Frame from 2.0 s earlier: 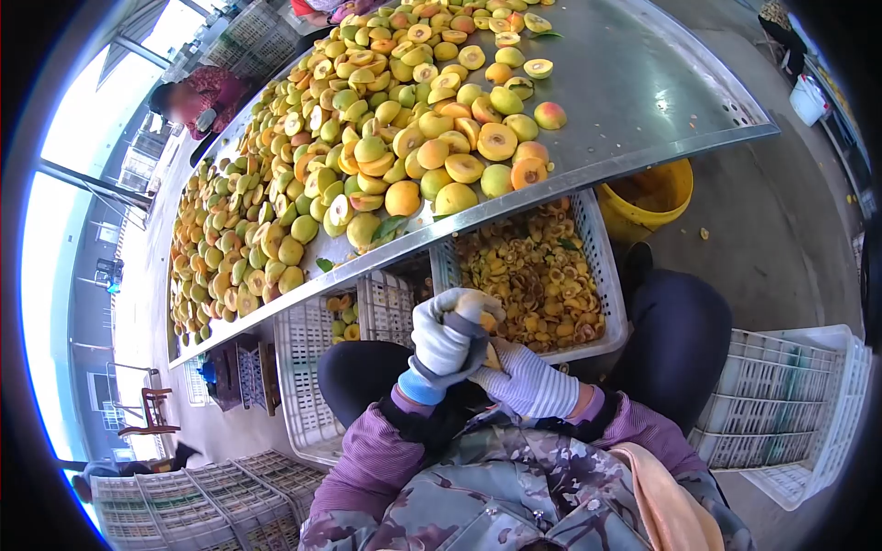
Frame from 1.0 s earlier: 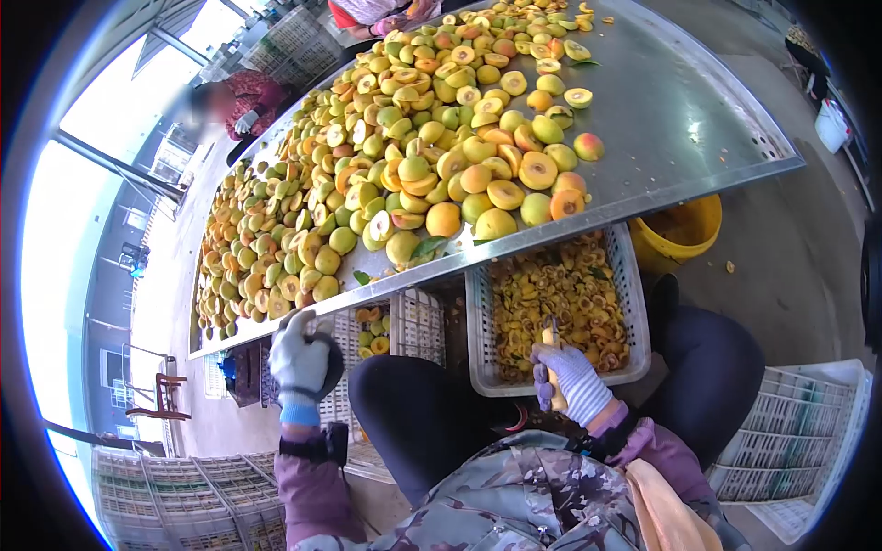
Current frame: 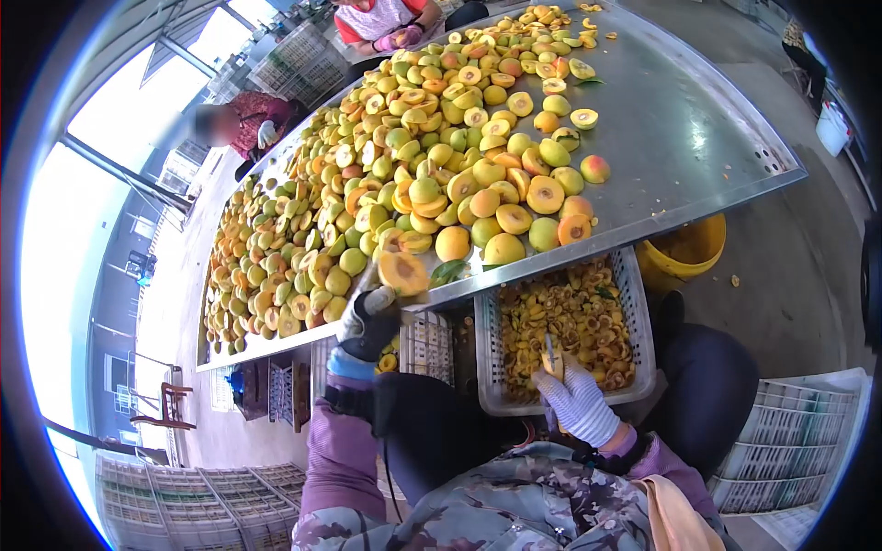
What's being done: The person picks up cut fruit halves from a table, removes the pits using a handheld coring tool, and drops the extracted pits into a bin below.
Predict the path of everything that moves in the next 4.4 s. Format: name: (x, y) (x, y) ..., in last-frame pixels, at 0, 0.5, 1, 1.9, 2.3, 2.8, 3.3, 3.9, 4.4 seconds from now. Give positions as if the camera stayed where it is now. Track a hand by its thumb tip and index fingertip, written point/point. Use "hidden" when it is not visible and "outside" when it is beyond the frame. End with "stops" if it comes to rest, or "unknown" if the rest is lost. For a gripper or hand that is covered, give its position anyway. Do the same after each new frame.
coring tool with wooden handle: (554, 369) (538, 370) (535, 384) (539, 401) (556, 391) (576, 366) (551, 369) (527, 393) (531, 416)
yellow-green peach half: (402, 273) (516, 353) (527, 369) (540, 369) (416, 350) hidden hidden hidden hidden
orange peach half: (452, 244) (452, 244) (452, 244) (452, 244) (452, 244) (455, 239) (459, 285) (518, 377) (538, 384)
left hand: (379, 286)/(398, 263) (486, 346)/(515, 313) (496, 343)/(534, 339) (553, 357)/(556, 354) (384, 340)/(389, 319) (453, 247)/(440, 233) (428, 282)/(455, 263) (488, 357)/(526, 348) (532, 364)/(554, 373)
right hand: (536, 377)/(542, 379) (534, 388)/(550, 368) (527, 398)/(542, 376) (518, 409)/(524, 410) (543, 381)/(541, 396) (561, 364)/(560, 378) (537, 383)/(557, 368) (519, 409)/(537, 385) (513, 431)/(517, 439)

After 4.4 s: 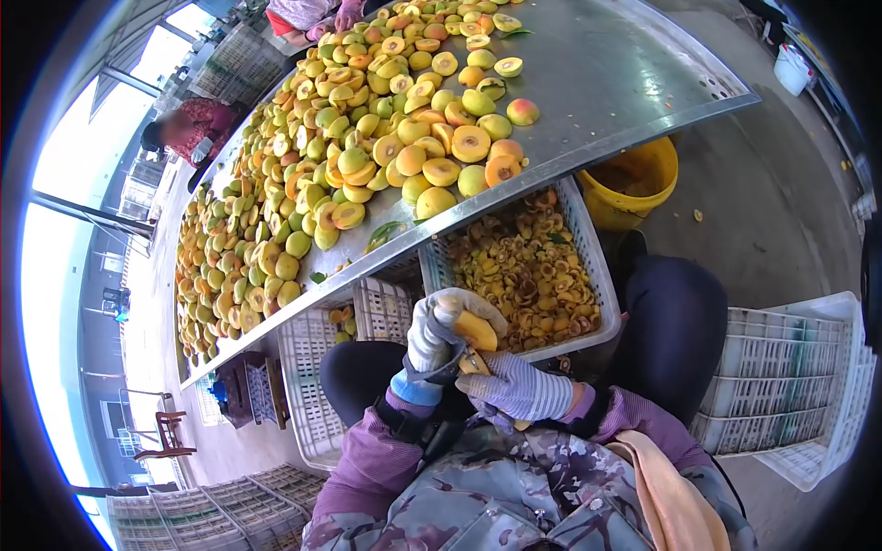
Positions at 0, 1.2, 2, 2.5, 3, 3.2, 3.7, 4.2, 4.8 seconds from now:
coring tool with wooden handle: (475, 366) (524, 302) (470, 325) (480, 329) (481, 330) (480, 327) (488, 344) (490, 350) (493, 356)
large yellow peach half: (436, 204) (422, 192) (451, 309) (463, 311) (444, 302) (454, 306) (461, 314) (475, 304) (492, 318)
left hand: (455, 306)/(492, 317) (425, 194)/(401, 181) (413, 285)/(455, 280) (429, 280)/(468, 281) (410, 280)/(423, 268) (423, 290)/(431, 267) (430, 303)/(458, 273) (443, 289)/(470, 283) (503, 302)/(502, 307)
right hand: (457, 383)/(466, 393) (508, 311)/(516, 306) (476, 348)/(487, 321) (473, 347)/(492, 324) (474, 346)/(495, 325) (470, 345)/(492, 324) (468, 354)/(474, 365) (466, 352)/(473, 342) (464, 367)/(466, 371)

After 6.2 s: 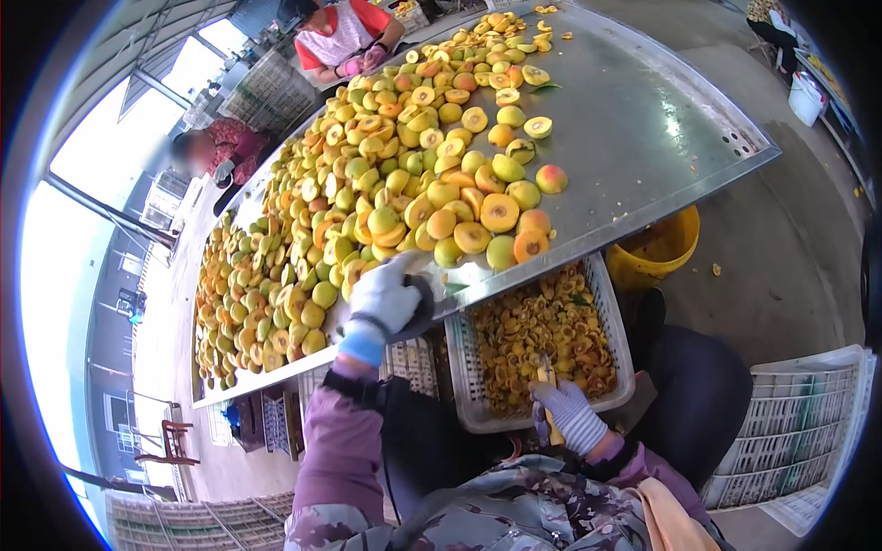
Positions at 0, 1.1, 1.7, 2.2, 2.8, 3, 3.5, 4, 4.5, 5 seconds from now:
coring tool with wooden handle: (547, 386) (507, 396) (502, 414) (507, 435) (545, 427) (538, 395) (562, 369) (534, 381) (504, 399) (503, 406)
small yellow-green peach half: (448, 251) (473, 374) (488, 396) (501, 408) hidden hidden hidden hidden hidden hidden
yellow peach half: (471, 237) (471, 237) (471, 237) (471, 237) (471, 237) (471, 237) (467, 230) (462, 313) (486, 386) (488, 391)
left hand: (417, 282)/(417, 256) (446, 357)/(472, 341) (455, 371)/(501, 368) (492, 386)/(516, 400) (313, 404)/(328, 403) (302, 408)/(293, 396) (458, 242)/(463, 205) (458, 295)/(473, 287) (450, 374)/(489, 354) (453, 376)/(496, 369)
right hand: (533, 385)/(534, 400) (498, 409)/(518, 391) (491, 432)/(491, 411) (487, 449)/(499, 465) (525, 393)/(522, 403) (520, 393)/(525, 401) (546, 374)/(549, 382) (522, 395)/(540, 378) (500, 419)/(514, 396) (495, 423)/(512, 402)

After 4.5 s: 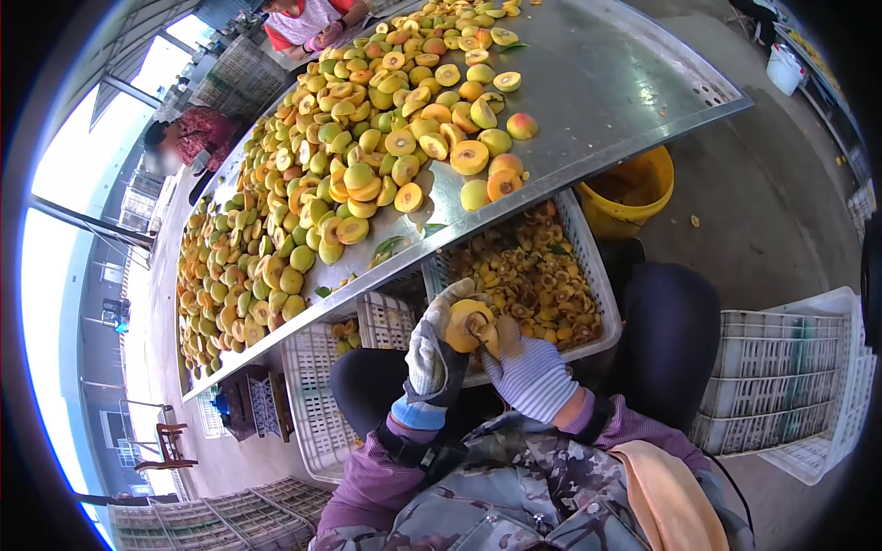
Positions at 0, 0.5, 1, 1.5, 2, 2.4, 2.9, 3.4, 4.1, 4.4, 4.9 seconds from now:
coring tool with wooden handle: (488, 336) (488, 343) (488, 334) (493, 371) (500, 357) (537, 330) (545, 298) (499, 329) (493, 343) (496, 335) (492, 351)
yellow peach half: (469, 324) (472, 326) (470, 321) (482, 338) (413, 312) hidden hidden hidden hidden hidden hidden
deep orange peach half: (504, 185) (504, 185) (504, 185) (504, 185) (504, 185) (504, 185) (487, 188) (486, 314) (480, 325) (470, 314) (479, 325)
left hand: (429, 304)/(469, 287) (432, 303)/(477, 299) (424, 297)/(471, 296) (485, 324)/(494, 339) (384, 303)/(375, 297) (439, 215)/(432, 189) (484, 180)/(482, 176) (457, 289)/(492, 283) (451, 306)/(487, 294) (441, 305)/(472, 285) (447, 292)/(485, 299)
right hand: (486, 357)/(498, 332) (481, 362)/(497, 339) (489, 357)/(502, 329) (472, 388)/(482, 393) (490, 349)/(491, 362) (520, 332)/(520, 347) (533, 307)/(543, 296) (499, 348)/(513, 319) (493, 363)/(502, 332) (494, 354)/(506, 324) (482, 368)/(499, 339)

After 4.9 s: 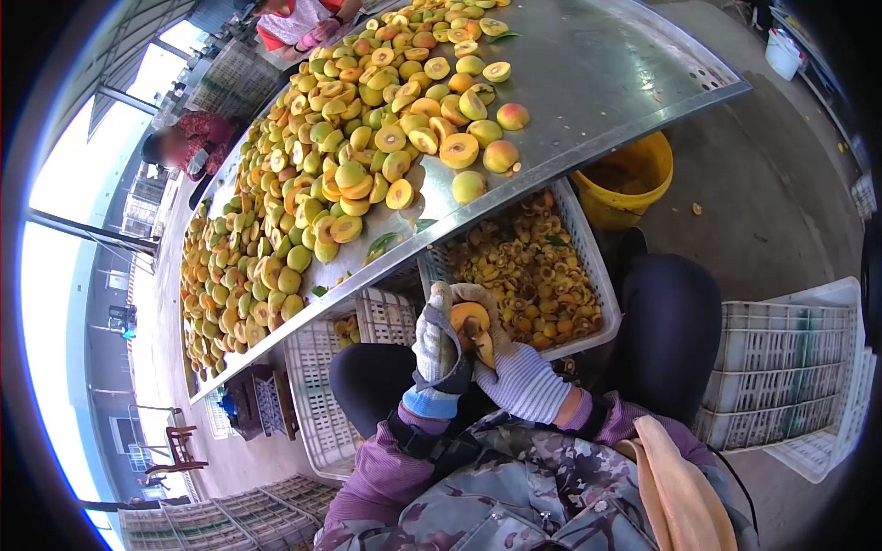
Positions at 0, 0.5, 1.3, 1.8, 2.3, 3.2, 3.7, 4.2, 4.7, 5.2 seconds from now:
coring tool with wooden handle: (484, 347) (487, 369) (553, 306) (519, 306) (484, 333) (488, 329) (483, 348) (491, 352) stops
deep orange peach half: (469, 322) (483, 336) hidden hidden hidden hidden hidden hidden hidden hidden
green peach half: (469, 186) (469, 186) (473, 179) (454, 220) (464, 318) (470, 308) (472, 312) (484, 314) (493, 320) (502, 315)
left hand: (433, 290)/(474, 295) (456, 314)/(498, 333) (455, 188)/(444, 174) (432, 237)/(454, 203) (428, 302)/(472, 288) (425, 281)/(474, 287) (443, 303)/(473, 301) (450, 283)/(489, 293) (494, 281)/(506, 309) (482, 287)/(511, 309)
right hand: (474, 365)/(491, 335) (470, 390)/(482, 401) (536, 304)/(536, 319) (507, 320)/(523, 304) (484, 352)/(498, 327) (487, 354)/(505, 326) (466, 369)/(477, 344) (475, 367)/(481, 346) (468, 371)/(467, 370) (478, 365)/(476, 350)

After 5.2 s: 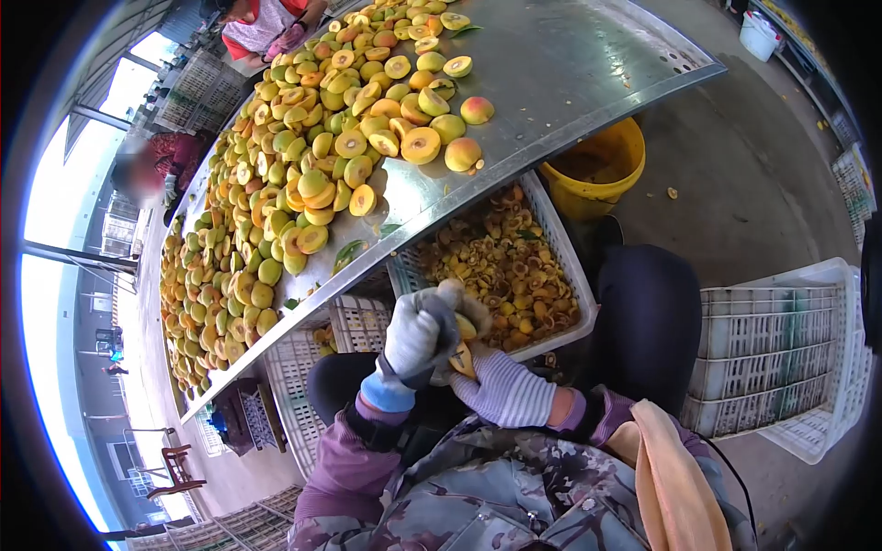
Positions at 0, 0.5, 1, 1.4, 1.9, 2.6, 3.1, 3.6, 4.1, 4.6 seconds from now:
coring tool with wooden handle: (463, 361) (465, 380) (460, 375) (454, 376) (489, 344) (494, 312) (459, 336) (453, 355) (458, 383) (494, 328)
green peach half: (463, 326) (454, 320) (455, 338) (420, 322) (254, 323) hidden hidden hidden hidden hidden
yellow peach half: (362, 200) (362, 200) (362, 200) (362, 200) (362, 200) (363, 210) (431, 319) (431, 338) (433, 342) hidden
left hand: (440, 299)/(475, 317) (465, 313)/(462, 331) (427, 302)/(467, 327) (379, 289)/(430, 308) (269, 325)/(255, 306) (364, 214)/(363, 198) (396, 304)/(435, 282) (394, 312)/(443, 314) (401, 312)/(458, 330) (267, 357)/(258, 348)
right hand: (447, 374)/(445, 358) (439, 387)/(431, 371) (439, 392)/(451, 406) (439, 397)/(456, 410) (470, 347)/(474, 355) (478, 323)/(492, 313) (462, 354)/(471, 325) (450, 374)/(459, 343) (451, 417)/(457, 416) (476, 330)/(482, 340)

